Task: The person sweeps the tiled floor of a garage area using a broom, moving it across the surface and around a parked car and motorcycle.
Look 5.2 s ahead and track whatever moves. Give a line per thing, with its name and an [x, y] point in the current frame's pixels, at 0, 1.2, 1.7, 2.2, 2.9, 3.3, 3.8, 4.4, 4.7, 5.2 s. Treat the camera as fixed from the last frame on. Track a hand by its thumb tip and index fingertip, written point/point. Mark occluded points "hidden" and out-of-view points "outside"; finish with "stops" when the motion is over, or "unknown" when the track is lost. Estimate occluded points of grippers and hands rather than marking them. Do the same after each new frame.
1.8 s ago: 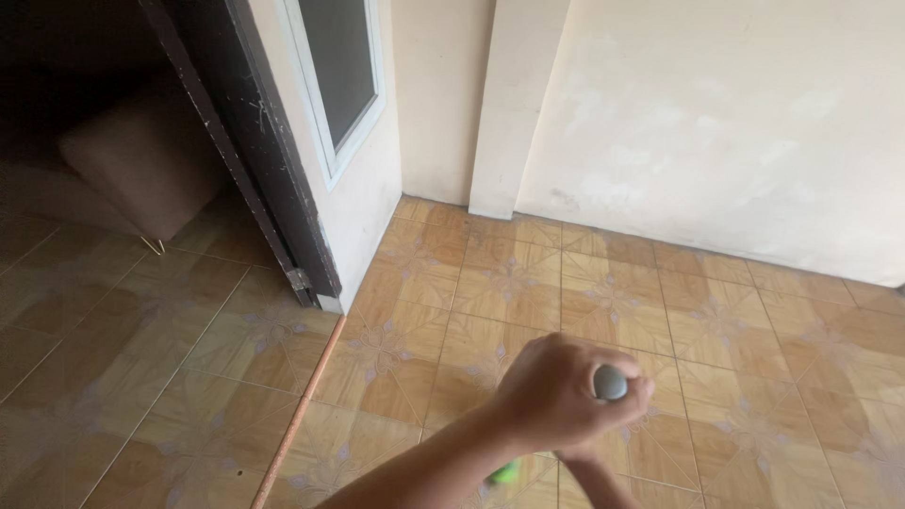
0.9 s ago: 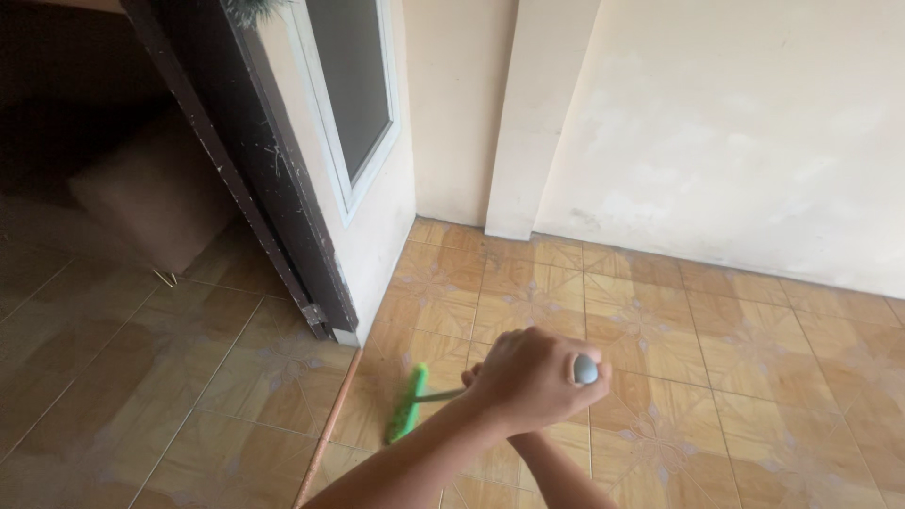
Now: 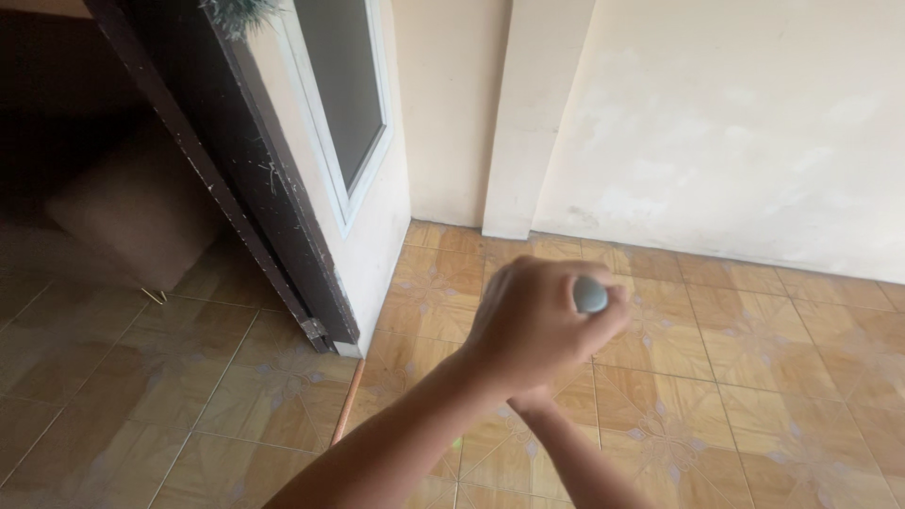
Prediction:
green broom with grey handle: [506, 375] [503, 339] [605, 344] [573, 300] [633, 316] [604, 275] [557, 274] [620, 267] [541, 246] [623, 276]
left hand: [614, 302]/[579, 340] [606, 285]/[580, 318] [676, 285]/[664, 299] [675, 187]/[650, 222] [717, 245]/[709, 258] [694, 184]/[671, 212] [673, 247]/[657, 265] [700, 189]/[685, 217] [658, 239]/[647, 252] [658, 222]/[648, 240]
right hand: [480, 354]/[481, 327] [567, 307]/[545, 298] [569, 305]/[572, 308] [551, 297]/[544, 285] [612, 305]/[600, 297] [583, 269]/[573, 264] [583, 262]/[569, 261] [593, 253]/[588, 239] [565, 238]/[555, 238] [603, 249]/[591, 268]

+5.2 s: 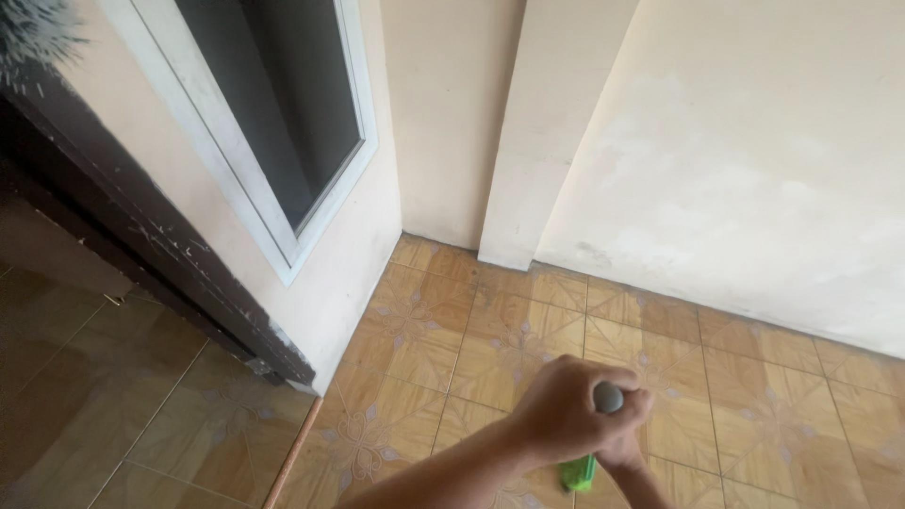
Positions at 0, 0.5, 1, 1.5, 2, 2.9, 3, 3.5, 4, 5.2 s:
green broom with grey handle: [594, 441] [451, 306] [528, 359] [475, 279] [500, 311] [440, 263] [451, 271] [580, 339] [481, 246] [510, 237]
left hand: [648, 402]/[631, 423] [618, 272]/[599, 291] [612, 311]/[586, 333] [586, 207]/[549, 239] [581, 276]/[579, 289] [581, 232]/[552, 253] [585, 254]/[570, 265] [608, 277]/[604, 295] [617, 210]/[591, 230] [643, 209]/[627, 225]
right hand: [580, 372]/[563, 389] [486, 296]/[480, 305] [543, 324]/[529, 334] [481, 275]/[479, 280] [521, 297]/[506, 306] [475, 263]/[472, 263] [487, 270]/[482, 272] [570, 315]/[567, 320] [502, 254]/[500, 259] [528, 241]/[526, 238]

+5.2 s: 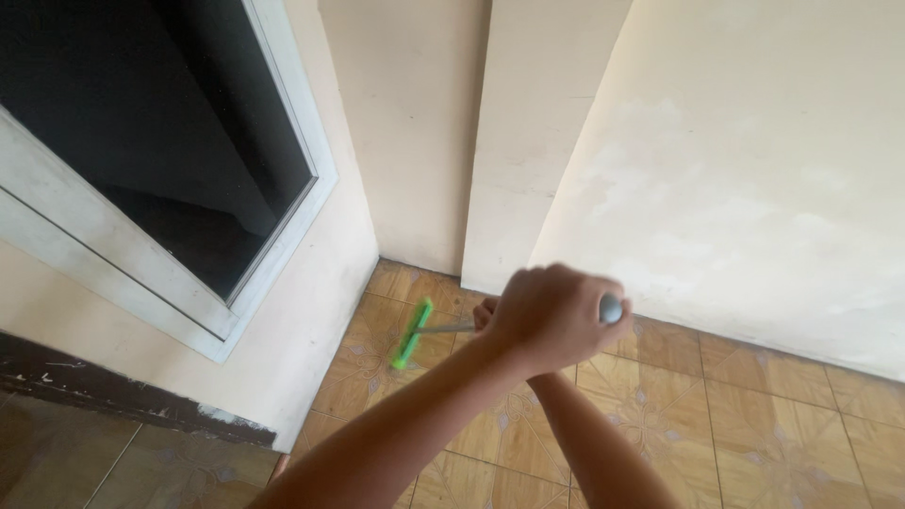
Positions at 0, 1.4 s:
green broom with grey handle: [464, 328] [473, 279]
left hand: [627, 310]/[606, 328] [605, 263]/[583, 282]
right hand: [491, 322]/[489, 314] [501, 276]/[501, 266]

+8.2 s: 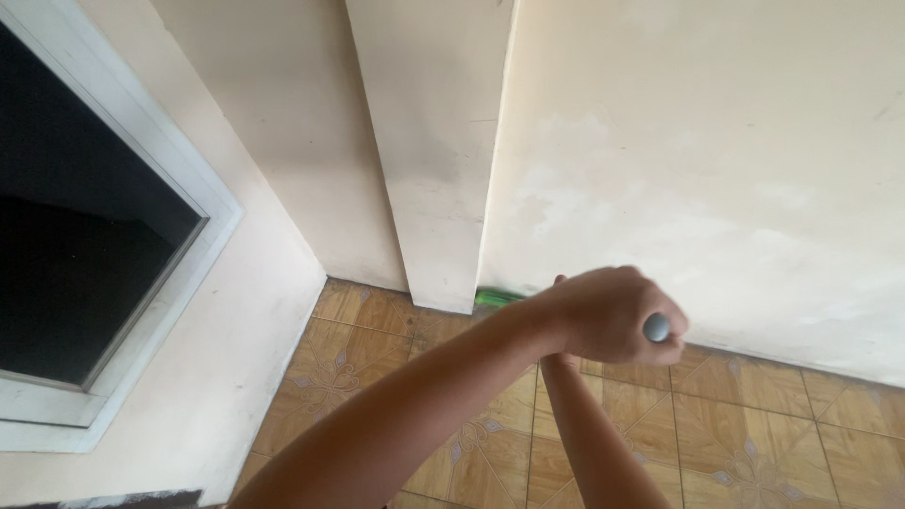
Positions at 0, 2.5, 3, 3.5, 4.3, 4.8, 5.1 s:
green broom with grey handle: [540, 307] outside outside outside outside outside outside
left hand: [667, 345]/[635, 351] outside outside outside outside outside outside

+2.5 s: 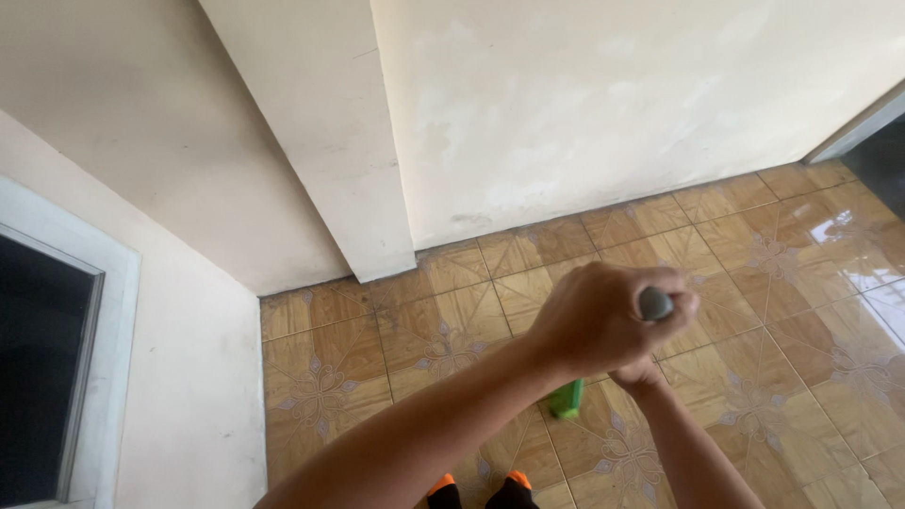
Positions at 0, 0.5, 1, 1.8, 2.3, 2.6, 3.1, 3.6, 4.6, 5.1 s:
green broom with grey handle: [601, 361] [569, 306] [701, 406] [656, 355] [691, 350] [636, 308] [686, 357] [601, 295] [562, 213] [496, 204]
left hand: [692, 308]/[685, 315] [752, 254]/[724, 277] [833, 341]/[792, 363] [839, 331]/[799, 346] [820, 281]/[804, 306] [841, 253]/[802, 280] [811, 300]/[793, 312] [765, 183]/[740, 213] [619, 89]/[598, 123] [599, 142]/[595, 157]

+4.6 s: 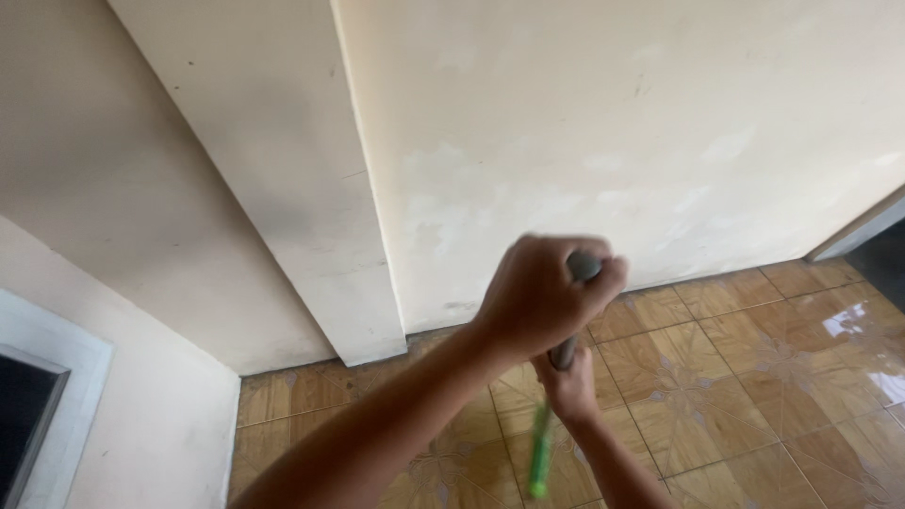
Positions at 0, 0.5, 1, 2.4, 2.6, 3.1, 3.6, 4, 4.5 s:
green broom with grey handle: [557, 368] [487, 344] [504, 332] [567, 322] [651, 326] [626, 297] [653, 390] [592, 349] [592, 440]
left hand: [619, 277]/[596, 309] [597, 311]/[593, 321] [579, 232]/[564, 261] [736, 274]/[717, 288] [776, 281]/[760, 288] [781, 239]/[755, 257] [750, 341]/[727, 359] [754, 273]/[738, 292] [720, 413]/[687, 423]
right hand: [534, 351]/[540, 370] [487, 323]/[486, 329] [501, 302]/[499, 307] [578, 309]/[574, 311] [619, 315]/[614, 316] [594, 295]/[589, 293] [631, 371]/[626, 367] [582, 323]/[579, 318] [581, 405]/[579, 396]

